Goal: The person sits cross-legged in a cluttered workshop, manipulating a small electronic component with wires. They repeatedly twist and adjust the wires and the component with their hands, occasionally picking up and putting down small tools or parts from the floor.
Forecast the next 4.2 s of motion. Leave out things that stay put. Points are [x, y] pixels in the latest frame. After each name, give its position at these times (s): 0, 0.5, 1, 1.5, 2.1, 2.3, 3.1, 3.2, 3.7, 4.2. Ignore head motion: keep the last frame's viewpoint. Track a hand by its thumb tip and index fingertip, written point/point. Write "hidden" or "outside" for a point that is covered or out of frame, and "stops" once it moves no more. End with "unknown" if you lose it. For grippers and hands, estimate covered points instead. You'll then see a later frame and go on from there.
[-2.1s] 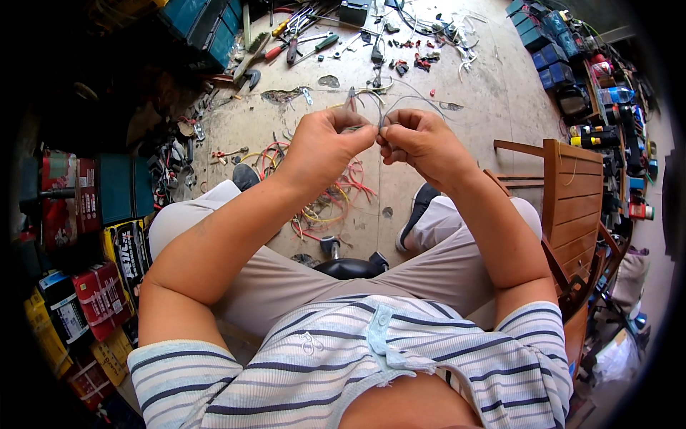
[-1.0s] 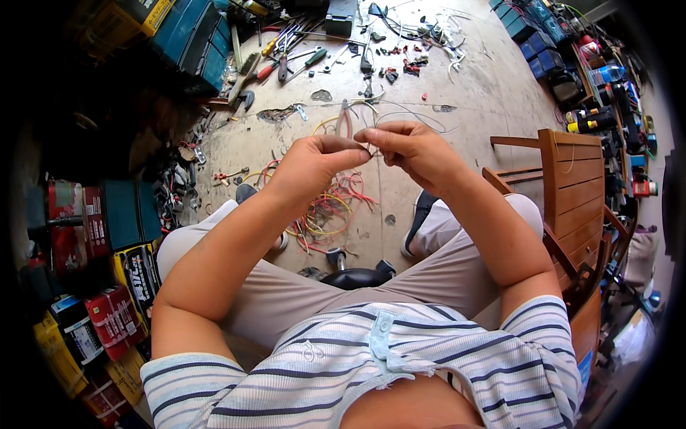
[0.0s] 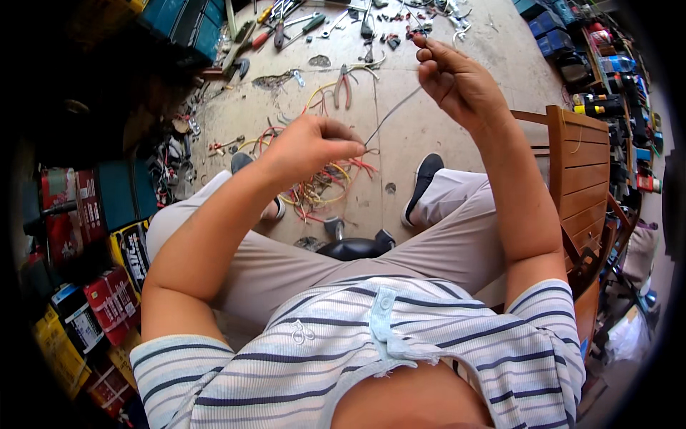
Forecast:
thin gray looped wire: [388, 115] [382, 147] [380, 140] [377, 147] [372, 143] [372, 143] [377, 149] [376, 149] [375, 145] [364, 143]
left hand: [358, 153]/[356, 151] [352, 145]/[349, 145] [353, 128]/[351, 131] [356, 113]/[363, 131] [353, 119]/[352, 132] [356, 131]/[349, 135] [355, 144]/[353, 141] [356, 144]/[354, 140] [356, 131]/[351, 131] [356, 136]/[353, 141]
right hand: [432, 45]/[413, 44] [384, 112]/[386, 115] [377, 103]/[380, 112] [369, 111]/[363, 110] [379, 117]/[377, 113] [382, 114]/[381, 109] [373, 130]/[378, 132] [370, 132]/[372, 135] [367, 138]/[367, 133] [364, 149]/[360, 119]

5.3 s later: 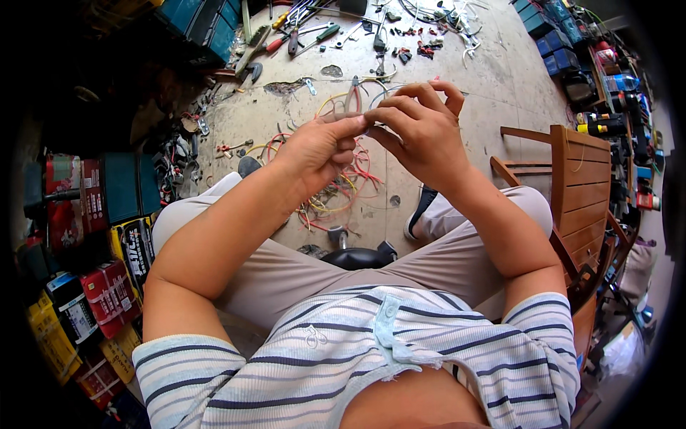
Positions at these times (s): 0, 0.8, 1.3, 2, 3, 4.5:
thin gray looped wire: [370, 125] [396, 141] [400, 123] [399, 99] [393, 133] [383, 144]
left hand: [362, 119]/[365, 121] [378, 136]/[376, 130] [366, 125]/[363, 121] [365, 116]/[364, 125] [371, 134]/[371, 134] [375, 140]/[369, 139]
right hand: [378, 132]/[378, 117] [406, 125]/[390, 115] [431, 91]/[440, 100] [462, 60]/[438, 57] [405, 104]/[399, 103] [390, 135]/[390, 134]

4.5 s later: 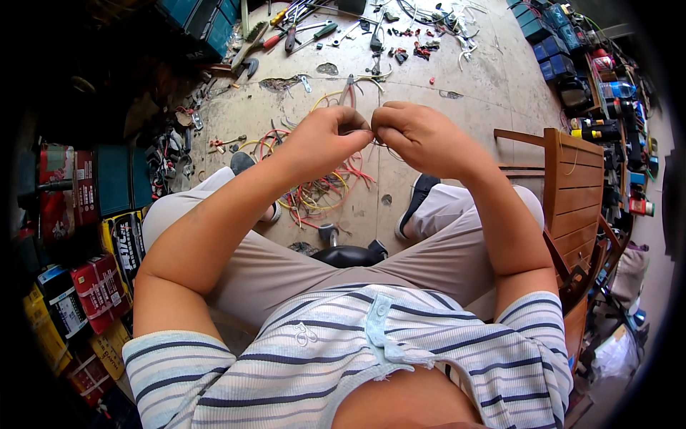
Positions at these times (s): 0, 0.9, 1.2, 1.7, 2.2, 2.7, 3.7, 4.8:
thin gray looped wire: [377, 140] [371, 96] [372, 87] [371, 89] [365, 83] [345, 98] [371, 89] [391, 102]
left hand: [369, 136]/[363, 135] [358, 96]/[358, 106] [362, 89]/[360, 96] [365, 90]/[361, 97] [353, 70]/[352, 81] [327, 50]/[333, 57] [351, 70]/[356, 74] [382, 101]/[376, 103]
right hand: [385, 131]/[384, 130] [395, 113]/[377, 91] [385, 110]/[379, 96] [389, 104]/[382, 93] [367, 137]/[360, 134] [370, 153]/[373, 145] [401, 80]/[392, 83] [398, 90]/[391, 95]

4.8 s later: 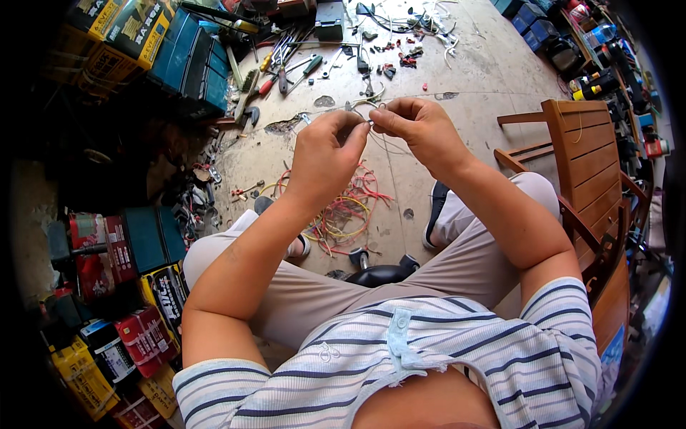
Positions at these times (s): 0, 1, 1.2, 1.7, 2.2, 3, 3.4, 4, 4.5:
thin gray looped wire: [375, 127] [364, 107] [361, 107] [367, 113] [373, 127] [369, 113] [366, 112] [370, 108] [375, 103]
left hand: [365, 129]/[362, 131] [352, 112]/[356, 115] [345, 107]/[350, 110] [358, 119]/[366, 122] [370, 125]/[369, 123] [363, 119]/[363, 119] [357, 114]/[358, 115] [369, 116]/[373, 117] [359, 111]/[377, 118]
right hand: [377, 114]/[374, 119] [372, 119]/[379, 126] [371, 119]/[379, 127] [375, 113]/[371, 111] [376, 113]/[374, 116] [376, 119]/[375, 121] [374, 119]/[375, 119] [376, 101]/[371, 105] [384, 85]/[380, 92]

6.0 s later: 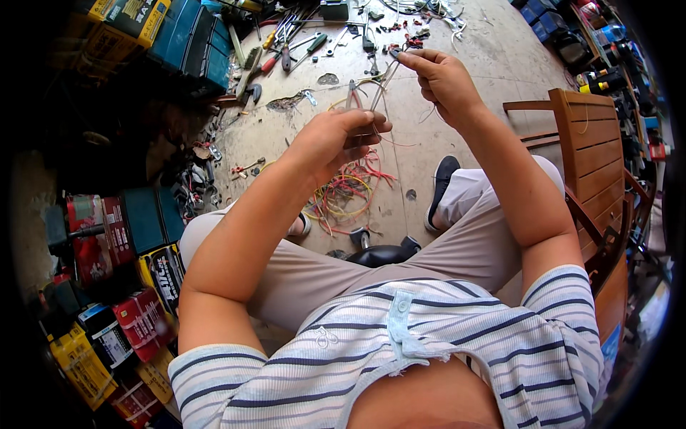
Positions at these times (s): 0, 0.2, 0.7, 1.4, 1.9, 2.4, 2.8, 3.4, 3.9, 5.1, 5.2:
left hand: [371, 115]/[382, 120] [371, 118]/[380, 123] [376, 128]/[383, 135] [373, 100]/[385, 106] [386, 113]/[384, 115] [387, 118]/[387, 118] [371, 96]/[377, 98] [363, 94]/[370, 97] [372, 96]/[371, 98] [365, 86]/[367, 87] [367, 90]/[370, 91]
right hand: [403, 56]/[403, 62] [403, 58]/[403, 65] [401, 64]/[401, 70] [389, 77]/[391, 83] [386, 86]/[388, 91] stops

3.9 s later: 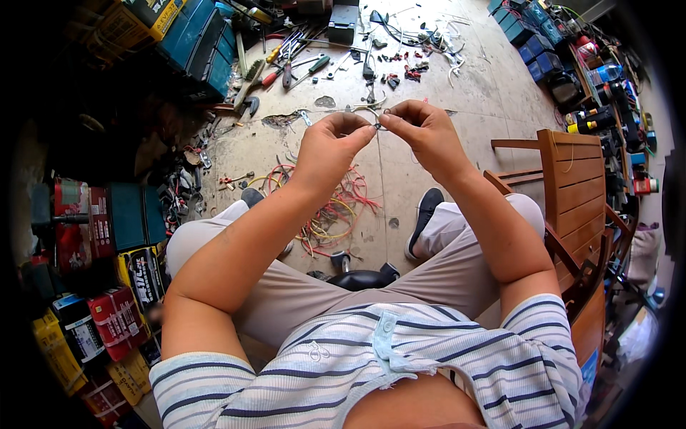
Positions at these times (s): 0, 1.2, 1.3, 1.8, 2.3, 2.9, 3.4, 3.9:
thin gray looped wire: [379, 124] [376, 115] [375, 115] [376, 119] [371, 119] [371, 119] [373, 119] [372, 112]

